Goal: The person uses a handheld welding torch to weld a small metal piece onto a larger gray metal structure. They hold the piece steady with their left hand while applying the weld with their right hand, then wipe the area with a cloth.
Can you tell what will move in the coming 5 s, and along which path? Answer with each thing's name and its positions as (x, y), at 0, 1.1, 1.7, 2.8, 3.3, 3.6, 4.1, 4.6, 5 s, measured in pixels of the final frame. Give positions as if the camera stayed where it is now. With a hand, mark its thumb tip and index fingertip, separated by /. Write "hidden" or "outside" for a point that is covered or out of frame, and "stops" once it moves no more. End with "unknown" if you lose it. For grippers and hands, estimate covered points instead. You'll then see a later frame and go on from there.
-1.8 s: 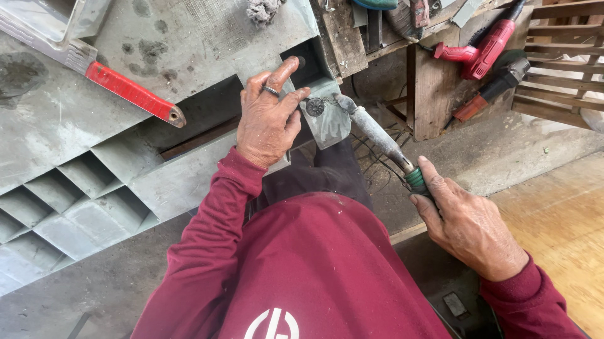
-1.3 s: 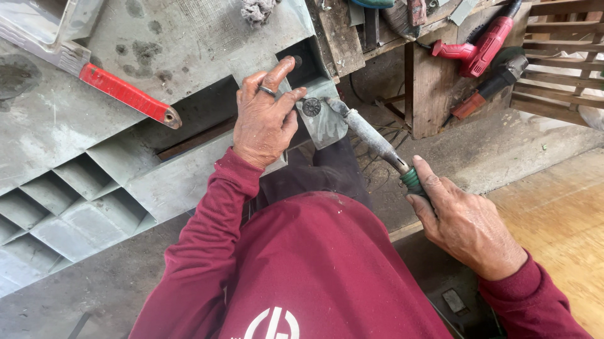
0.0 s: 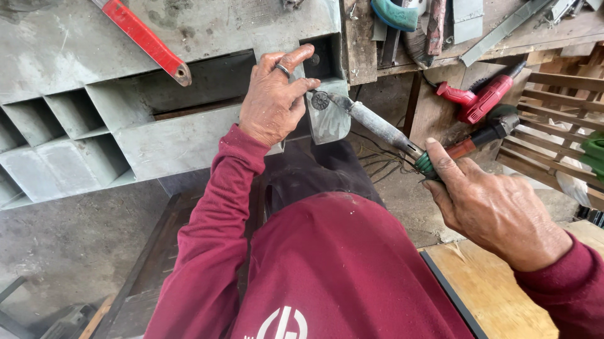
soldering iron with green and black handle: (412, 151) (414, 152) (403, 165) (406, 160) (420, 151) (425, 144) (435, 141) (432, 140) (431, 132)
left hand: (298, 99)/(314, 86) (299, 97)/(314, 87) (299, 96)/(313, 86) (301, 96)/(315, 84) (315, 108)/(321, 89) (317, 116)/(319, 87) (313, 117)/(317, 92) stops
right hand: (433, 190)/(435, 139) (434, 189)/(439, 139) (419, 201)/(426, 153) (415, 201)/(425, 156) (434, 186)/(436, 140) (449, 177)/(444, 133) (461, 167)/(448, 120) (459, 164)/(447, 119) (457, 164)/(446, 121)

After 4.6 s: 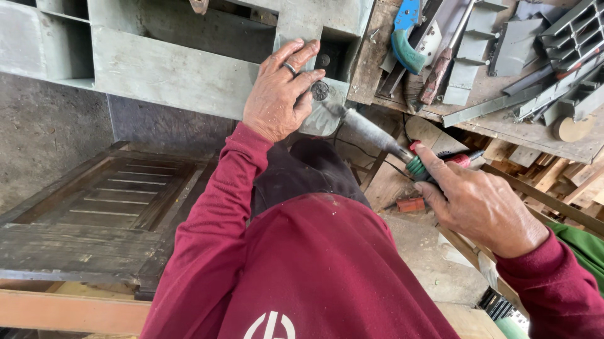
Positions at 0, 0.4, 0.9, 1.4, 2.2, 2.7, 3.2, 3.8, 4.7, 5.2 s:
soldering iron with green and black handle: (404, 154) (405, 145) (408, 135) (400, 150) (401, 169) (408, 157) (412, 147) (410, 157) (409, 153) (402, 156)
left hand: (306, 94)/(320, 75) (306, 92)/(320, 74) (306, 93)/(320, 74) (307, 92)/(320, 73) (307, 93)/(317, 73) (306, 93)/(316, 75) (306, 93)/(316, 76) (306, 93)/(317, 75) (306, 93)/(316, 74) (317, 66)/(327, 35)
right hand: (420, 183)/(422, 140) (418, 181)/(421, 139) (420, 172)/(429, 129) (414, 185)/(417, 139) (416, 198)/(418, 157) (422, 187)/(423, 145) (424, 179)/(429, 138) (425, 190)/(425, 149) (422, 187)/(425, 144) (409, 194)/(421, 153)

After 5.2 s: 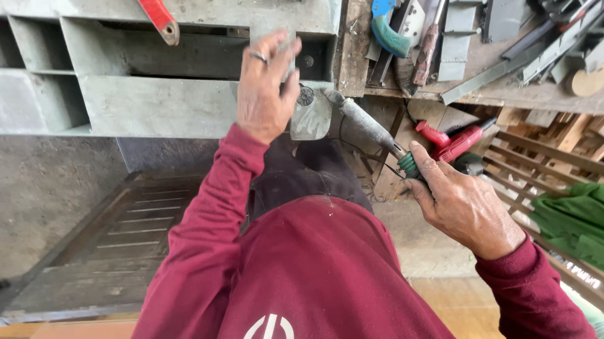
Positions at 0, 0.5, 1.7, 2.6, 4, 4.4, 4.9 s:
soldering iron with green and black handle: (397, 151) (377, 183) (393, 183) (396, 189) (380, 174) (368, 183) (354, 175)
small crumpled gray cloth: hidden hidden (332, 97) (336, 51) (321, 50) stops
left hand: (298, 76)/(302, 44) (314, 15)/outside (344, 128)/(352, 110) (338, 56)/(335, 44) (326, 56)/(324, 43) stops
right hand: (410, 187)/(416, 145) (381, 218)/(397, 180) (392, 214)/(403, 186) (403, 220)/(409, 186) (385, 211)/(398, 170) (370, 218)/(386, 182) (348, 212)/(371, 177)

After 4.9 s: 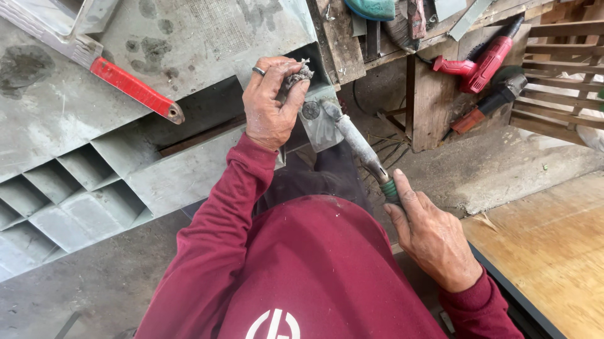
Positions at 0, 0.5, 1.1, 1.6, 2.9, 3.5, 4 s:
soldering iron with green and black handle: (380, 174) (386, 172) (393, 173) (391, 169) (432, 132) (438, 139) (424, 149)
small crumpled gray cloth: (298, 74) (296, 78) (301, 76) (301, 76) (326, 108) (331, 110) (332, 112)
left hand: (304, 82)/(298, 69) (303, 84)/(297, 70) (306, 84)/(301, 70) (305, 84)/(299, 72) (330, 123)/(326, 104) (333, 124)/(330, 107) (335, 125)/(332, 109)
right hand: (389, 211)/(399, 169) (394, 206)/(404, 166) (403, 211)/(412, 170) (402, 205)/(408, 164) (456, 159)/(448, 122) (461, 161)/(448, 123) (447, 174)/(431, 145)

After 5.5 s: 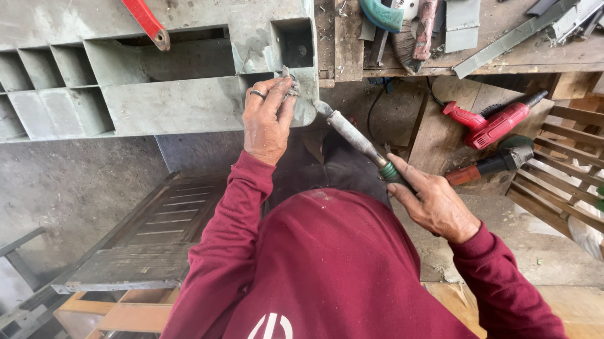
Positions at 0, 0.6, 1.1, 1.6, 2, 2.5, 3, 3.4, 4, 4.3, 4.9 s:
soldering iron with green and black handle: (378, 159) (381, 157) (382, 144) (390, 117) (392, 149) (367, 156) (364, 152) (364, 151) (364, 158) (371, 155) (385, 146)
small crumpled gray cloth: (290, 84) (289, 85) (286, 83) (283, 92) (313, 76) (298, 26) (300, 64) (301, 67) (299, 65) (299, 65) (294, 67)
left hand: (291, 100)/(289, 81) (290, 100)/(288, 81) (288, 99)/(285, 78) (286, 105)/(280, 88) (313, 87)/(315, 70) (297, 40)/(293, 29) (302, 72)/(297, 59) (304, 74)/(299, 59) (302, 74)/(298, 58) (302, 75)/(298, 59) (298, 76)/(293, 58)
right hand: (391, 189)/(389, 152) (395, 186)/(392, 147) (400, 174)/(398, 130) (404, 151)/(408, 107) (400, 175)/(402, 148) (385, 182)/(370, 161) (381, 174)/(368, 154) (382, 170)/(366, 154) (384, 177)/(368, 160) (383, 182)/(381, 153) (403, 177)/(399, 130)

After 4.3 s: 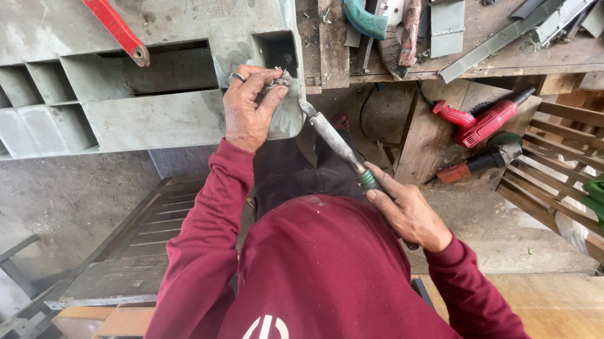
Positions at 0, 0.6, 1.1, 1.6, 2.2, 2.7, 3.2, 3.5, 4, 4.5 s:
soldering iron with green and black handle: (359, 167) (371, 162) (371, 154) (361, 144) (383, 154) (328, 166) (289, 177) (269, 201) (231, 168) (215, 166)
small crumpled gray cloth: (281, 80) (276, 82) (273, 84) (258, 91) (289, 103) (215, 110) (210, 80) (174, 66) (178, 78) (181, 78)
left hand: (285, 90)/(279, 74) (281, 91)/(274, 74) (278, 92)/(272, 75) (261, 98)/(252, 84) (288, 117)/(288, 96) (215, 121)/(212, 100) (219, 91)/(209, 70) (188, 66)/(175, 51) (193, 84)/(179, 69) (193, 85)/(182, 74)
right hand: (371, 194)/(368, 164) (389, 194)/(384, 147) (389, 184)/(382, 134) (379, 175)/(373, 127) (389, 188)/(395, 153) (310, 213)/(322, 173) (277, 224)/(298, 184) (275, 235)/(267, 217) (247, 201)/(219, 193) (213, 206)/(204, 195)

